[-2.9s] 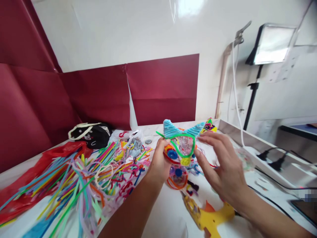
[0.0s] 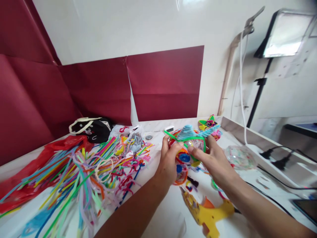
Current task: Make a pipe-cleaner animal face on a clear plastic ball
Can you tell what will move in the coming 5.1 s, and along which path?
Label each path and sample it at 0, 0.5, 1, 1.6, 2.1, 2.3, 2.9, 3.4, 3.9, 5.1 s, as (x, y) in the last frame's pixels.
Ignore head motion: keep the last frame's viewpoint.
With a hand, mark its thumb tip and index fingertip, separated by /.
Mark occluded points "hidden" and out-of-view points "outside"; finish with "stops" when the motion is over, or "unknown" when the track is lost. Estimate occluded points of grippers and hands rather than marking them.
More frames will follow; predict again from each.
clear ball with blue pipe-cleaner ears and yellow nose: (189, 145) (189, 146) (189, 145) (189, 146) (189, 145) (189, 145) (190, 145) (189, 145) (185, 142) (176, 137)
left hand: (182, 143)/(178, 137) (181, 143)/(177, 137) (182, 144)/(177, 136) (182, 144)/(177, 139) (182, 143)/(177, 140) (183, 143)/(178, 141) (183, 143)/(179, 136) (183, 144)/(177, 137) (174, 138)/(177, 133) (165, 134)/(172, 129)
right hand: (189, 145)/(193, 138) (187, 146)/(193, 138) (189, 147)/(193, 138) (188, 147)/(194, 139) (188, 147)/(194, 139) (188, 147)/(194, 141) (189, 147)/(194, 139) (188, 148)/(193, 139) (189, 145)/(199, 128) (203, 133)/(204, 143)

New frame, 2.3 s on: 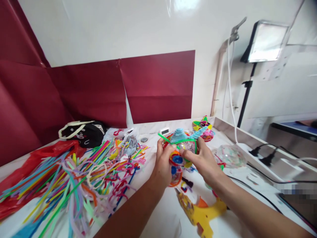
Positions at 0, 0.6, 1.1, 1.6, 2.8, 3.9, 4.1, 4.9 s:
clear ball with blue pipe-cleaner ears and yellow nose: (182, 147) (182, 146) (182, 147) (178, 144) (169, 139) (170, 141) (170, 142) (167, 140)
left hand: (176, 144)/(171, 143) (176, 145)/(172, 138) (175, 146)/(170, 140) (167, 140)/(170, 135) (159, 136)/(166, 131) (160, 139)/(167, 134) (161, 139)/(168, 134) (158, 136)/(164, 131)
right hand: (181, 148)/(187, 142) (181, 148)/(187, 141) (181, 149)/(185, 140) (182, 147)/(192, 130) (194, 135)/(196, 144) (197, 139)/(198, 144) (195, 142)/(198, 142) (193, 142)/(197, 148)

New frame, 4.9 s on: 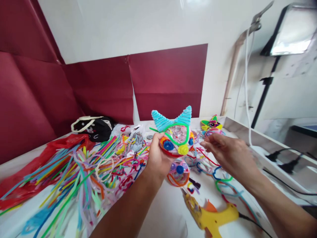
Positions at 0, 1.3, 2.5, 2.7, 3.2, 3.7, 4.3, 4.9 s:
clear ball with blue pipe-cleaner ears and yellow nose: (176, 138) (181, 139) (179, 138) (178, 138) (178, 137) (183, 140) (184, 141) (180, 137)
left hand: (166, 133)/(172, 128) (169, 133)/(176, 128) (167, 132)/(175, 128) (167, 132)/(175, 128) (166, 132)/(175, 128) (172, 136)/(181, 133) (174, 136)/(181, 133) (169, 134)/(178, 132)
right hand: (203, 141)/(207, 148) (212, 136)/(219, 142) (211, 136)/(216, 144) (208, 137)/(215, 146) (208, 138)/(210, 142) (190, 151)/(198, 131) (190, 151)/(197, 132) (194, 155)/(196, 129)

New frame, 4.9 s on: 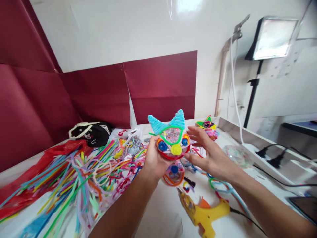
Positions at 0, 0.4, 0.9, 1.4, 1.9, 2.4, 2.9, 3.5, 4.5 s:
clear ball with blue pipe-cleaner ears and yellow nose: (172, 139) (172, 139) (175, 140) (176, 140) (177, 140) (183, 133) (182, 135) (183, 135) (167, 143)
left hand: (162, 136)/(171, 134) (163, 136)/(171, 133) (166, 138)/(174, 135) (166, 137)/(174, 135) (164, 135)/(173, 131) (169, 139)/(171, 130) (171, 137)/(170, 135) (181, 141)/(175, 131) (171, 155)/(158, 139)
right hand: (184, 154)/(185, 130) (177, 159)/(181, 134) (173, 159)/(182, 134) (175, 158)/(185, 133) (177, 157)/(189, 131) (180, 151)/(193, 129) (177, 154)/(192, 131) (180, 150)/(193, 130) (171, 167)/(182, 137)

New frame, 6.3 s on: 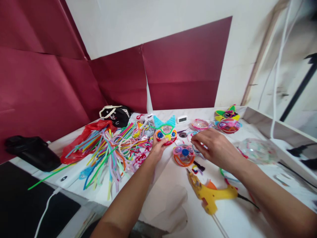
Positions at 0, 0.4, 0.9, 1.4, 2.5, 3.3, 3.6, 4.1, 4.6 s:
right hand: (194, 142)/(193, 145) (189, 142)/(187, 141) (173, 139)/(175, 131) (173, 138)/(173, 136) (171, 135)/(172, 134) (172, 135)/(172, 133) (176, 137)/(178, 132) (182, 166)/(178, 142) (182, 163)/(179, 141)

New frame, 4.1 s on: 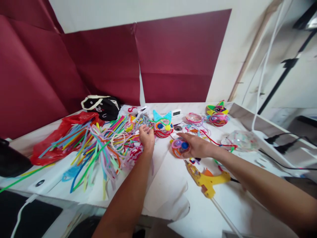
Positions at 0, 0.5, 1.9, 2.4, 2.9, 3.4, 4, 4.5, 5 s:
clear ball with orange pipe-cleaner mouth and blue nose: (181, 147) (181, 146) (182, 148) (182, 147) (181, 145) (184, 141) (187, 141) (186, 141) (184, 142)
left hand: (151, 129)/(147, 126) (153, 129)/(150, 125) (179, 159)/(179, 137) (178, 157)/(178, 138) (177, 152)/(177, 135) (179, 149)/(179, 131) (182, 152)/(178, 131) (183, 146)/(175, 126) (182, 146)/(174, 128)
right hand: (182, 158)/(176, 135) (182, 155)/(177, 134) (189, 154)/(185, 143) (188, 153)/(186, 145) (188, 152)/(183, 136) (192, 147)/(187, 128) (194, 150)/(191, 131) (189, 148)/(188, 141) unknown

